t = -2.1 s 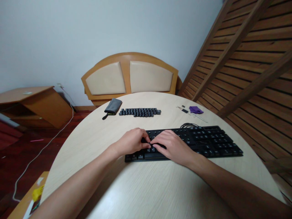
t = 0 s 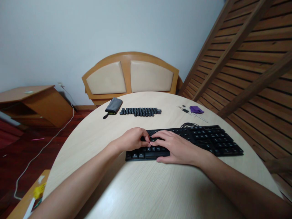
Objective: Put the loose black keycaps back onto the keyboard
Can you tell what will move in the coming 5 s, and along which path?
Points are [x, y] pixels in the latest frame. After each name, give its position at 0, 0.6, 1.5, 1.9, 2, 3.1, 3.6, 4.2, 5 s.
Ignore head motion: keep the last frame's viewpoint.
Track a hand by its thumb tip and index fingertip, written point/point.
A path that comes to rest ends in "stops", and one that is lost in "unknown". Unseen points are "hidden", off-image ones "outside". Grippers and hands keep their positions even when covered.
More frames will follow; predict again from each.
black keycap: [136, 115] [136, 115] [136, 115] [136, 115] [136, 115] [135, 116] [133, 120] [152, 132] [155, 140]
left hand: [149, 146]/[150, 146] [151, 146]/[151, 146] [150, 146]/[149, 146] [143, 124]/[142, 127] [139, 120]/[139, 122] [133, 118]/[135, 112] [132, 121]/[135, 119] [149, 132]/[151, 132] [150, 159]/[156, 131]
right hand: [158, 160]/[151, 146] [163, 161]/[151, 146] [163, 161]/[151, 147] [164, 161]/[153, 137] [164, 161]/[153, 138] [162, 160]/[152, 139] [162, 160]/[152, 139] [158, 145]/[153, 135] [156, 143]/[153, 139]

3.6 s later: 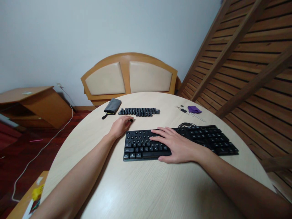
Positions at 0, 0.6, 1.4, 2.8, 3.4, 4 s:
black keycap: [131, 120] [150, 132] [153, 139] [152, 143] stops
left hand: [131, 122]/[134, 119] [147, 132]/[150, 132] [149, 158]/[155, 131] unknown
right hand: [160, 160]/[150, 139] [156, 145]/[151, 134] [155, 142]/[152, 139] [154, 144]/[149, 144] stops

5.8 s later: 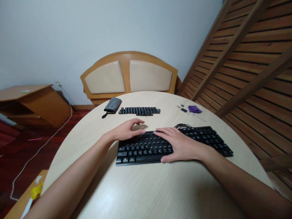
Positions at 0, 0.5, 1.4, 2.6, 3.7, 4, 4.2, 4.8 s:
black keycap: [137, 114] [137, 114] [138, 115] [153, 134] [151, 147] stops
left hand: [145, 131]/[145, 124] [135, 117]/[138, 114] [136, 121]/[138, 115] [153, 138]/[151, 136] [145, 162]/[151, 133] stops
right hand: [162, 162]/[154, 133] [163, 162]/[154, 134] [163, 164]/[154, 134] [156, 141]/[155, 136] [153, 149]/[150, 146] [153, 149]/[151, 148] stops

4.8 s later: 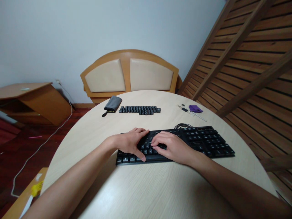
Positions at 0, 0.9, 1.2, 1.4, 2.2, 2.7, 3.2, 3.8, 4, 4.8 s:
black keycap: [152, 114] [152, 114] [152, 114] [152, 114] [152, 113] [166, 129] [176, 142] stops
right hand: [154, 147]/[153, 148] [154, 147]/[154, 149] [155, 148]/[154, 151] [154, 146]/[154, 148] [153, 116]/[153, 114] [167, 131]/[166, 131] [178, 145]/[176, 143] [179, 146]/[177, 144] [178, 146]/[177, 144] [176, 144]/[176, 146]

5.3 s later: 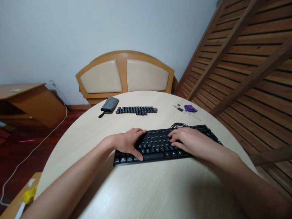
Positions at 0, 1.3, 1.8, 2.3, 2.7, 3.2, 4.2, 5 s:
black keycap: [146, 114] [146, 114] [156, 123] [166, 140] [167, 142] stops
right hand: [172, 142]/[171, 144] [148, 117]/[146, 112] [156, 125]/[155, 123] [167, 141]/[165, 141] [169, 144]/[166, 143] stops

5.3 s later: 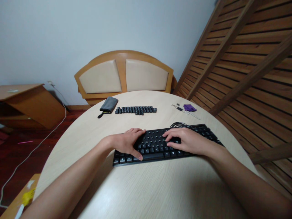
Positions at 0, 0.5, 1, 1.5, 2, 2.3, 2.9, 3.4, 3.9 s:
black keyboard: [169, 144] [169, 144] [169, 144] [169, 144] [168, 144] [161, 144] [157, 141] stops
black keycap: [136, 114] [136, 114] [136, 114] [136, 114] [136, 114] [136, 114] [135, 113] [135, 114] [139, 131]
left hand: [142, 161]/[146, 131] [142, 160]/[147, 131] [141, 160]/[147, 131] [141, 160]/[146, 132] [140, 160]/[146, 133] [141, 126]/[140, 120] [135, 116]/[138, 112] [135, 117]/[136, 116] [138, 132]/[138, 131]
right hand: [167, 144]/[166, 144] [168, 144]/[166, 143] [168, 143]/[166, 143] [168, 144]/[167, 144] [168, 156]/[159, 133] [157, 153]/[153, 133] [152, 149]/[150, 131] stops

